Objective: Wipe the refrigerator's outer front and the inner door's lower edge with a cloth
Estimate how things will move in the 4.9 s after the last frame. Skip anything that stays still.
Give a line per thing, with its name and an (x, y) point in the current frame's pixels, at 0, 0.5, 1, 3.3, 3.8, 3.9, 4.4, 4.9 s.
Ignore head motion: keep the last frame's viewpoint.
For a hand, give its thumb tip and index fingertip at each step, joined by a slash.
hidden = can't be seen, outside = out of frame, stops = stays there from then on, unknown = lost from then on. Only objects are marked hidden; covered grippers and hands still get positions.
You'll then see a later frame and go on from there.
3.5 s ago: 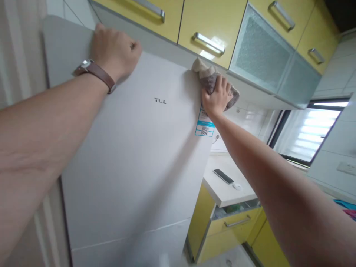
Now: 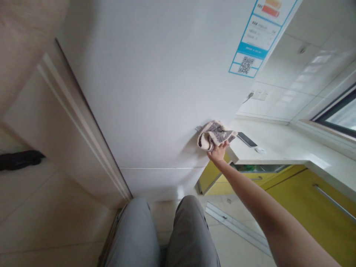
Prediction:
brown and beige cloth: (215, 136) (185, 166) outside (207, 118) (203, 146) (198, 152) (171, 135) outside
right hand: (207, 149)/(210, 140) (189, 170)/(182, 172) (214, 4)/outside (201, 133)/(203, 125) (199, 155)/(200, 151) (196, 162)/(196, 158) (177, 143)/(168, 140) outside

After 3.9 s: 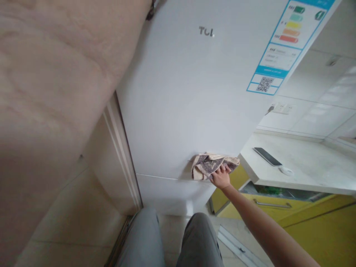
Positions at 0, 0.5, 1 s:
brown and beige cloth: (212, 166) (186, 147) outside
right hand: (209, 176)/(209, 172) (191, 155)/(183, 151) outside

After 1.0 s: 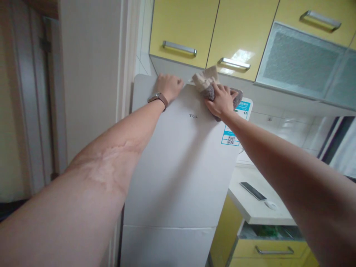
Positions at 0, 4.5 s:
brown and beige cloth: (215, 87) (139, 225)
left hand: (188, 81)/(182, 86) (166, 93)/(163, 79)
right hand: (207, 100)/(209, 86) (140, 234)/(129, 234)

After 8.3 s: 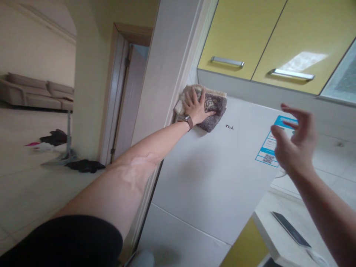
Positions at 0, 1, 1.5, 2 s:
brown and beige cloth: (202, 106) (173, 175) (163, 213) (181, 189)
left hand: (214, 113)/(202, 89) (179, 183)/(172, 164) (166, 222)/(166, 208) (184, 196)/(188, 182)

